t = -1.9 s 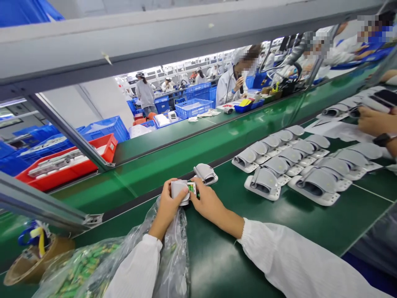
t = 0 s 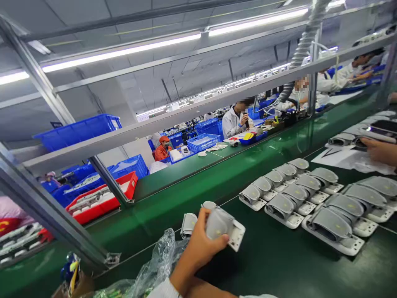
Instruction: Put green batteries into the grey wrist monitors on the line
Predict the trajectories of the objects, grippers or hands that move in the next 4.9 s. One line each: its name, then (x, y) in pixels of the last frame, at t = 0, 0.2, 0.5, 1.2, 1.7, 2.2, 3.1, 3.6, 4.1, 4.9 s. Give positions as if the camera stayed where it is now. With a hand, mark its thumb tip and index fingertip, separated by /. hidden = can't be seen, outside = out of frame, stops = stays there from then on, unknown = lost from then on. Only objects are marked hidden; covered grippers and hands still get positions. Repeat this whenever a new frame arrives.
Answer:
grey wrist monitor: (223, 227) (185, 235) (170, 249) (179, 251) (185, 254) (185, 254) (187, 255) (181, 250) stops
left hand: (231, 237)/(218, 219) (186, 240)/(174, 224) (175, 250)/(163, 236) (185, 256)/(171, 243) (191, 263)/(177, 243) (191, 266)/(178, 244) (193, 268)/(179, 246) (186, 257)/(173, 243) stops

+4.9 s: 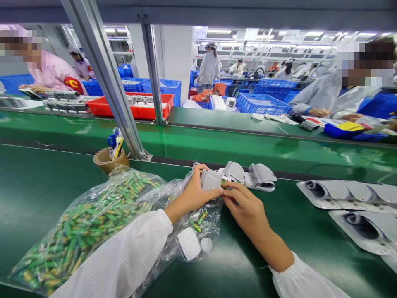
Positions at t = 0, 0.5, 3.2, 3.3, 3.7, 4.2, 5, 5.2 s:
grey wrist monitor: (213, 180) (215, 181) (260, 204) stops
grey wrist monitor: hidden hidden (303, 185) (263, 174) (187, 178) (197, 190) stops
left hand: (222, 190)/(209, 172) (222, 190)/(209, 172) (298, 197)/(292, 162) (258, 186)/(254, 152) (194, 187)/(178, 166) (204, 194)/(193, 178) (206, 196)/(195, 178) (205, 192)/(195, 179)
right hand: (225, 193)/(221, 195) (222, 192)/(236, 169) unknown

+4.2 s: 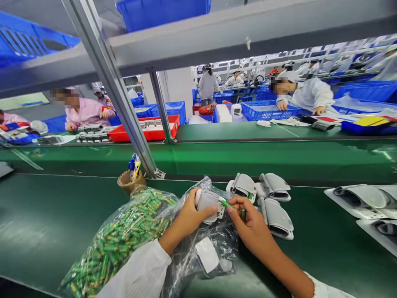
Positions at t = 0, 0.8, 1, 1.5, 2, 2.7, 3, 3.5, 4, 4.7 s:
grey wrist monitor: (210, 204) (211, 208) (209, 206) (204, 197) (206, 200) (209, 202) (209, 202) (209, 202) (212, 206) (210, 203)
green battery: hidden hidden (216, 227) (212, 226) (223, 213) hidden hidden hidden hidden hidden
green battery: hidden hidden hidden hidden hidden (218, 233) (218, 240) (226, 231) (226, 203) hidden
left hand: (216, 208)/(205, 193) (219, 211)/(207, 193) (217, 206)/(207, 194) (204, 189)/(202, 191) (209, 193)/(202, 191) (213, 198)/(203, 190) (214, 198)/(204, 191) (214, 199)/(204, 191) (221, 207)/(208, 193) (217, 203)/(212, 198)
right hand: (228, 206)/(227, 205) (225, 212)/(226, 216) (222, 214)/(222, 218) (217, 232)/(212, 226) (224, 215)/(219, 211) (217, 230)/(216, 228) (217, 243)/(216, 239) (229, 234)/(220, 229) (228, 208)/(224, 205) (228, 217)/(221, 203)

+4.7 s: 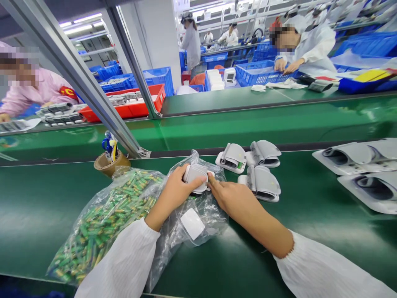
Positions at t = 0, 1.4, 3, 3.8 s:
grey wrist monitor: (197, 177) (197, 179) (248, 213) hidden
clear plastic bag with white label: (196, 214) (196, 214) (201, 175) (197, 191)
left hand: (203, 177)/(199, 173) (203, 180)/(193, 166) (197, 174)/(196, 171) (169, 179)/(181, 163)
right hand: (215, 188)/(208, 176) (206, 191)/(205, 190) (240, 218)/(255, 193) (186, 188)/(183, 190)

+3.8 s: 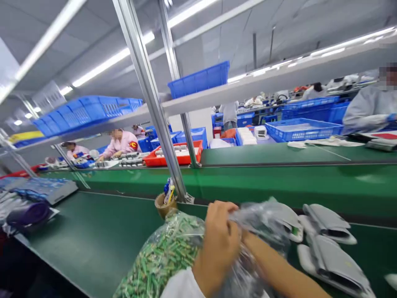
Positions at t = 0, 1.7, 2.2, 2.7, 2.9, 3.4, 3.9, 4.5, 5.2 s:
grey wrist monitor: hidden outside (286, 201) (234, 211) (237, 215) (238, 221) (242, 222) stops
clear plastic bag with white label: (254, 240) (250, 254) stops
left hand: (226, 221)/(238, 209) outside (294, 198)/(261, 178) (238, 211)/(224, 200) (243, 217)/(230, 205) (240, 215)/(232, 207) (245, 221)/(237, 209) (246, 220)/(237, 208) (245, 218)/(237, 208)

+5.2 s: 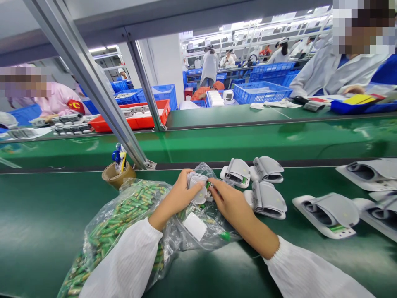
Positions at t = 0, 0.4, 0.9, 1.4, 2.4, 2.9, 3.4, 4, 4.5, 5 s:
green battery: hidden (213, 197) (212, 183) (210, 182) (209, 182) (208, 185) hidden hidden hidden hidden
green battery: hidden hidden hidden hidden hidden (225, 206) (208, 191) (207, 186) (207, 183) (216, 187)
right hand: (211, 189)/(207, 181) (211, 196)/(210, 198) (212, 187)/(210, 183) (213, 186)/(209, 185) (210, 196)/(206, 195) (232, 208)/(220, 203) (209, 198)/(205, 190) (205, 200)/(202, 188) (208, 196)/(202, 187) (209, 190)/(210, 179)

